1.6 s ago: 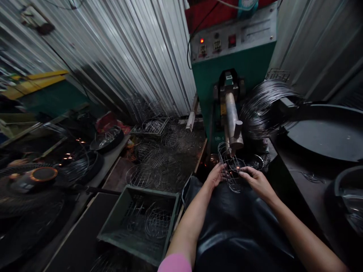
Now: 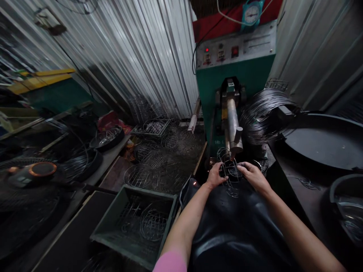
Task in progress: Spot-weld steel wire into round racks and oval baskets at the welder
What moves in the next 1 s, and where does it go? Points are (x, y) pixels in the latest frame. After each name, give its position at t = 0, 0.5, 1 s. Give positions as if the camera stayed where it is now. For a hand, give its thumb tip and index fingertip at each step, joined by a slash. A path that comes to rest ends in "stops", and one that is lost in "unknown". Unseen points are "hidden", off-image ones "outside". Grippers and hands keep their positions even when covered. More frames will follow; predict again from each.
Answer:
right hand: (237, 166)/(236, 168) (250, 194)/(248, 193) (252, 195)/(251, 193)

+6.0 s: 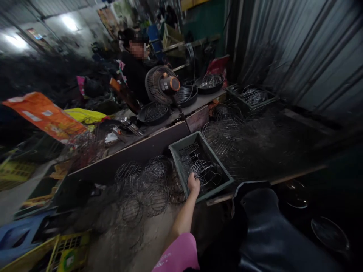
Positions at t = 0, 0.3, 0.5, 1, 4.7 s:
round wire rack with crossbars: (204, 175) (221, 179) (264, 209) outside outside
bunch of round wire racks: (202, 172) (218, 169) (251, 182) (283, 234) (235, 180)
left hand: (195, 179)/(197, 176) (208, 178)/(207, 173) (240, 205)/(235, 193) (297, 237)/(276, 217) (265, 186)/(260, 179)

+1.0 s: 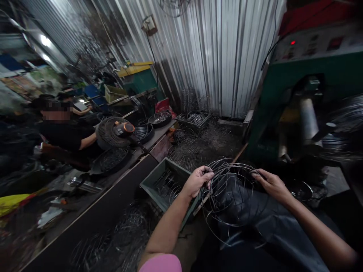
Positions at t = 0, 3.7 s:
round wire rack with crossbars: (235, 202) (279, 205)
bunch of round wire racks: (229, 187) (202, 177)
left hand: (214, 173)/(210, 173) (215, 168)/(212, 166)
right hand: (252, 175)/(250, 176) (315, 206)/(306, 194)

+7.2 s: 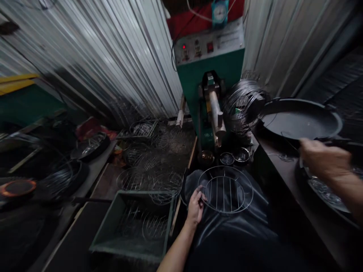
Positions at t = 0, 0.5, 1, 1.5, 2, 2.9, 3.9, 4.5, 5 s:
round wire rack with crossbars: (225, 190) (222, 193) (222, 193) (223, 193) (224, 191) (223, 193) (238, 191) (242, 188) (233, 181)
steel wire ring: (289, 127) (241, 161) (227, 175) (223, 190) (224, 189) (223, 188) (238, 185) (242, 182) (234, 176)
left hand: (202, 193)/(202, 187) (193, 193)/(200, 190) (187, 193)/(200, 191) (187, 193)/(200, 191) (198, 186)/(201, 188) (209, 200)/(196, 190) (232, 199)/(224, 191) (231, 194)/(227, 192) (228, 191)/(215, 185)
right hand: (304, 150)/(300, 156) (235, 195)/(226, 192) (233, 210)/(225, 209) (231, 211)/(223, 211) (244, 212)/(240, 209) (239, 202)/(242, 204) (255, 194)/(249, 191) (257, 186)/(260, 190) (247, 176)/(249, 178)

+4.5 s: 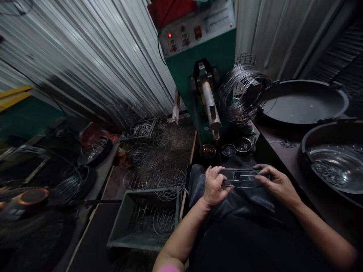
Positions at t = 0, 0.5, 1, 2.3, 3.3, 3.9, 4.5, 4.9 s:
round wire rack with crossbars: (241, 178) (232, 172) (231, 161) (220, 147) (222, 144) (222, 144) (225, 144) (217, 145)
steel wire ring: (241, 172) (232, 167) (231, 155) (220, 143) (222, 140) (221, 140) (224, 140) (217, 141)
left hand: (232, 185)/(226, 183) (228, 182)/(214, 177) (225, 170)/(215, 167) (217, 154)/(211, 151) (218, 151)/(213, 150) (217, 149)/(211, 147) (215, 148)/(212, 145) (231, 157)/(226, 146)
right hand: (256, 175)/(260, 178) (245, 165)/(249, 167) (250, 157)/(252, 160) (229, 144)/(229, 146) (229, 140)/(230, 143) (227, 138)/(229, 141) (234, 140)/(234, 141) (225, 141)/(224, 143)

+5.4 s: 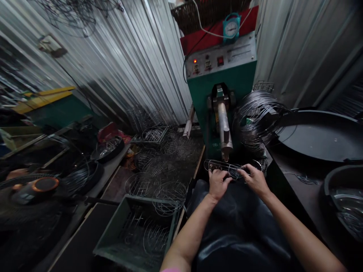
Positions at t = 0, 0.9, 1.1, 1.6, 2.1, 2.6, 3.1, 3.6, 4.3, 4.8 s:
round wire rack with crossbars: (228, 171) (234, 170) (231, 172) (224, 181) (229, 185) (233, 192) (230, 194) (230, 182) (231, 172) (228, 171)
steel wire ring: (228, 166) (234, 165) (231, 168) (224, 177) (230, 181) (233, 189) (231, 189) (230, 177) (231, 168) (228, 166)
left hand: (232, 179)/(230, 178) (228, 172)/(226, 172) (220, 174)/(218, 173) (218, 186)/(210, 173) (224, 190)/(225, 182) (223, 197)/(228, 189) (217, 193)/(218, 187) (217, 181)/(216, 175) (221, 171)/(221, 166) (221, 166)/(221, 160)
right hand: (238, 170)/(240, 172) (256, 174)/(256, 173) (245, 173)/(249, 174) (239, 178)/(239, 181) (239, 183)/(237, 185) (243, 186)/(240, 189) (242, 193)/(242, 189) (246, 183)/(245, 179) (247, 172)/(247, 175) (245, 168)/(245, 171)

